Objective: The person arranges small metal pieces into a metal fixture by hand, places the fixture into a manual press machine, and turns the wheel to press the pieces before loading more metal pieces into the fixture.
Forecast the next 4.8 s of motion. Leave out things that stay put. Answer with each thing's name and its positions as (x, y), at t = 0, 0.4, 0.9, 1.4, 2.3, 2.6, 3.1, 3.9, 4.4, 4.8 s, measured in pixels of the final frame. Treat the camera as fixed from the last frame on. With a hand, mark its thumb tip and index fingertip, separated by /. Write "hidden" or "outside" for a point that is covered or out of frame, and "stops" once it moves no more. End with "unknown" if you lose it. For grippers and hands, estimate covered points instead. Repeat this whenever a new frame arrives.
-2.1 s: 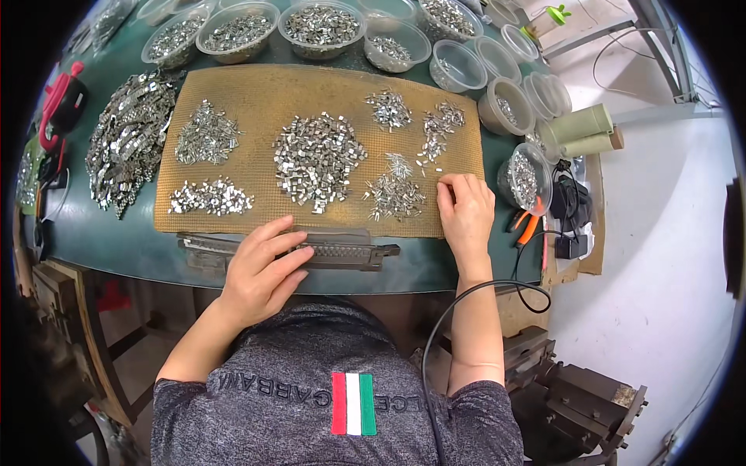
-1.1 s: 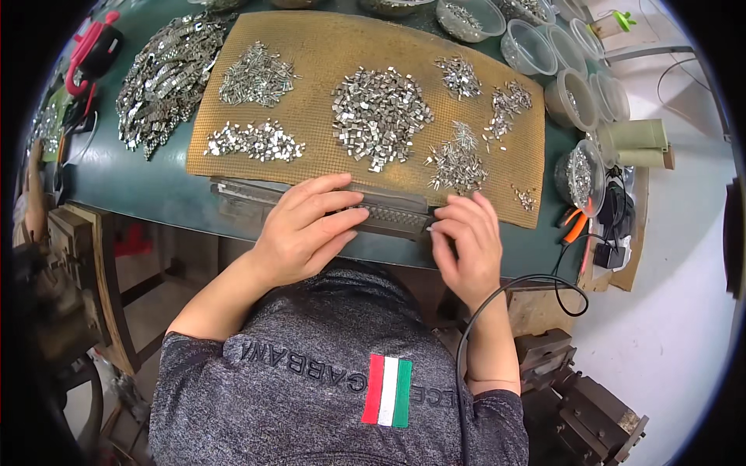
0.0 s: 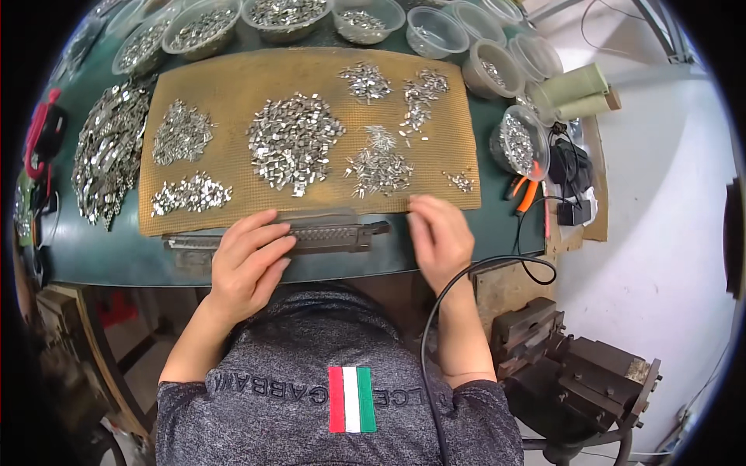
small silver metal link: hidden (435, 176) (435, 176) (437, 178) (372, 217) (346, 233) hidden hidden hidden hidden
left hand: (285, 257)/(291, 238) (273, 246)/(284, 225) (384, 170)/(396, 157) (432, 178)/(428, 173) (333, 215)/(330, 205) (333, 242)/(334, 232) (338, 238)/(340, 227) (329, 238)/(333, 222) (325, 238)/(327, 221) (287, 234)/(286, 220)
right hand: (409, 217)/(412, 205) (416, 216)/(425, 185) (449, 186)/(453, 181) (452, 192)/(454, 188) (397, 223)/(402, 217) (354, 240)/(355, 230) (422, 226)/(420, 216) (457, 194)/(460, 190) stops

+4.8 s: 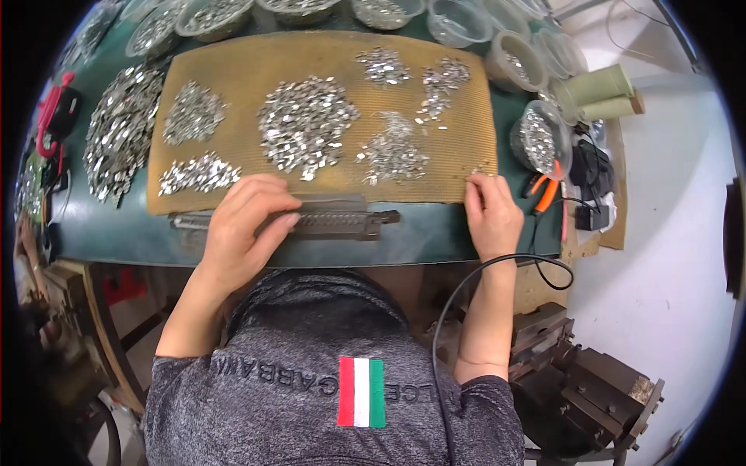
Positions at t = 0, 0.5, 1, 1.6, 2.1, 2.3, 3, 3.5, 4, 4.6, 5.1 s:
small silver metal link: (469, 179) (351, 221) (295, 224) (295, 224) (295, 224) (295, 224) (295, 224) (295, 224) hidden hidden hidden
small silver metal link: hidden hidden hidden hidden hidden (264, 177) (288, 183) (347, 219) hidden hidden hidden
left hand: (292, 219)/(292, 204) (287, 215)/(286, 200) (253, 204)/(250, 193) (218, 188)/(215, 180) (221, 189)/(219, 179) (235, 192)/(232, 182) (247, 185)/(242, 180) (243, 181)/(237, 179) (302, 220)/(294, 211) (299, 220)/(301, 208) (223, 191)/(220, 182)
right hand: (471, 184)/(473, 181) (362, 232)/(363, 225) (358, 226)/(356, 218) (287, 195)/(257, 179) (290, 187)/(273, 178) (277, 179)/(272, 173) (296, 184)/(294, 178) (356, 226)/(352, 220) (371, 212)/(369, 200) (359, 193)/(345, 179) (271, 169)/(270, 163)

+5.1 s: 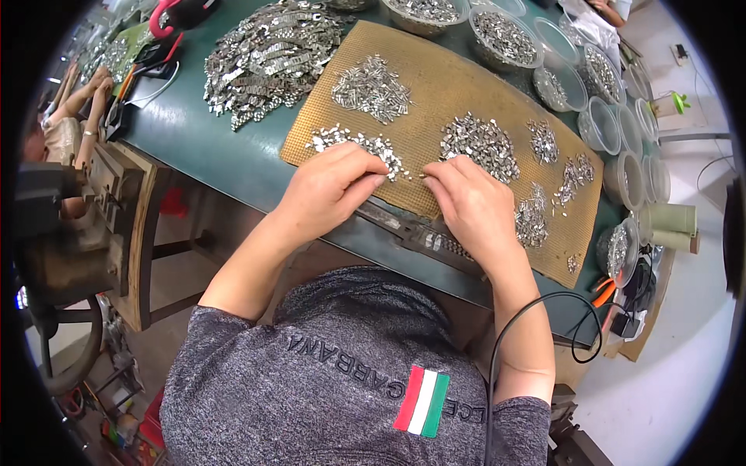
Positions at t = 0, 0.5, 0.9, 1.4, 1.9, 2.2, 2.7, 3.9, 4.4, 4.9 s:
small silver metal link: (422, 176) (423, 178) (426, 180) (468, 227) hidden hidden hidden hidden hidden hidden
left hand: (377, 178)/(380, 168) (394, 179)/(404, 172) (403, 182)/(402, 177) (398, 174)/(403, 166) (392, 168)/(398, 159) (400, 180)/(401, 172) (405, 185)/(405, 178) (436, 237)/(449, 229) (379, 180)/(384, 172) (376, 179)/(384, 171)
right hand: (432, 182)/(434, 176) (430, 182)/(434, 179) (431, 185)/(434, 180) (471, 230)/(477, 225) (466, 260)/(468, 255) (467, 258)/(469, 253) (468, 257)/(472, 252) (462, 253)/(473, 247) (454, 212)/(453, 199) (410, 170)/(416, 169)

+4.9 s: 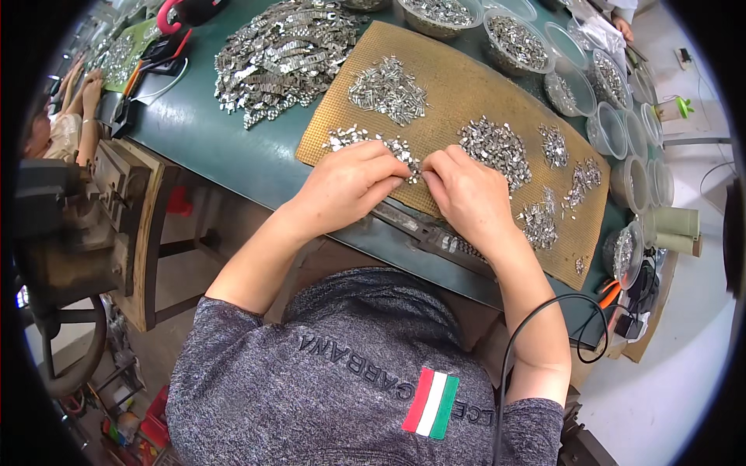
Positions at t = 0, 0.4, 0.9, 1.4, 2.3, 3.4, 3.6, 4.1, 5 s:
left hand: (394, 183)/(402, 176) (395, 187)/(401, 180) (402, 179)/(404, 172) (406, 177)/(405, 169) (399, 186)/(394, 179) (400, 185)/(400, 178) (400, 185)/(400, 178) (397, 178)/(395, 172) (452, 250)/(458, 244)
right hand: (427, 175)/(433, 173) (434, 181)/(441, 178) (479, 256)/(484, 251) (475, 261)/(477, 255) (418, 188)/(430, 187) (426, 185)/(435, 187) (419, 183)/(429, 185) (457, 203)/(465, 199) (486, 253)/(491, 246)

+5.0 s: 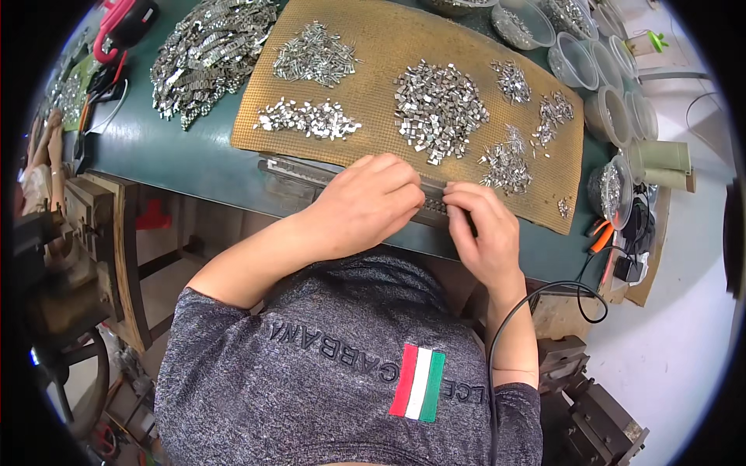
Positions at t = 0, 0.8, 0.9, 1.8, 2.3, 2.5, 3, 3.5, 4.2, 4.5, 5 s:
left hand: (409, 209)/(413, 201) (407, 217)/(414, 208) (408, 215)/(413, 206) (404, 201)/(412, 189) (426, 209)/(440, 166) (428, 218)/(445, 182) (447, 159)/(453, 148) (450, 160)/(452, 150) (414, 177)/(420, 167) (427, 186)/(431, 175) (455, 216)/(462, 209)
right hand: (449, 206)/(451, 197) (481, 189)/(483, 181) (481, 190)/(483, 181) (491, 183)/(494, 175) (464, 196)/(453, 167) (475, 204)/(467, 183) (469, 175)/(475, 173) (472, 187)/(474, 183) (479, 222)/(470, 207) (469, 192)/(471, 183) (469, 185)/(474, 182)

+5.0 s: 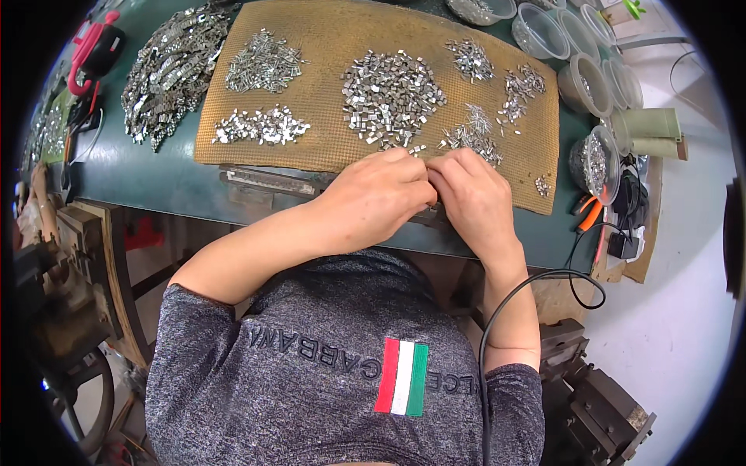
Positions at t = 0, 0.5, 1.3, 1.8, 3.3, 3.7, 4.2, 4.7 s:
small silver metal link: hidden hidden hidden hidden (414, 154) (407, 158) (415, 183) hidden
left hand: (419, 208)/(425, 199) (401, 164)/(403, 154) (394, 160)/(397, 149) (385, 177)/(387, 166) (397, 164)/(396, 155) (396, 161)/(397, 151) (397, 153)/(395, 144) (380, 183)/(379, 172)
right hand: (432, 173)/(437, 170) (433, 173)/(437, 168) (433, 213)/(433, 199) (427, 206)/(432, 194) (415, 201)/(417, 190) (419, 160)/(426, 156) (417, 187)/(422, 178) (410, 171)/(411, 161)

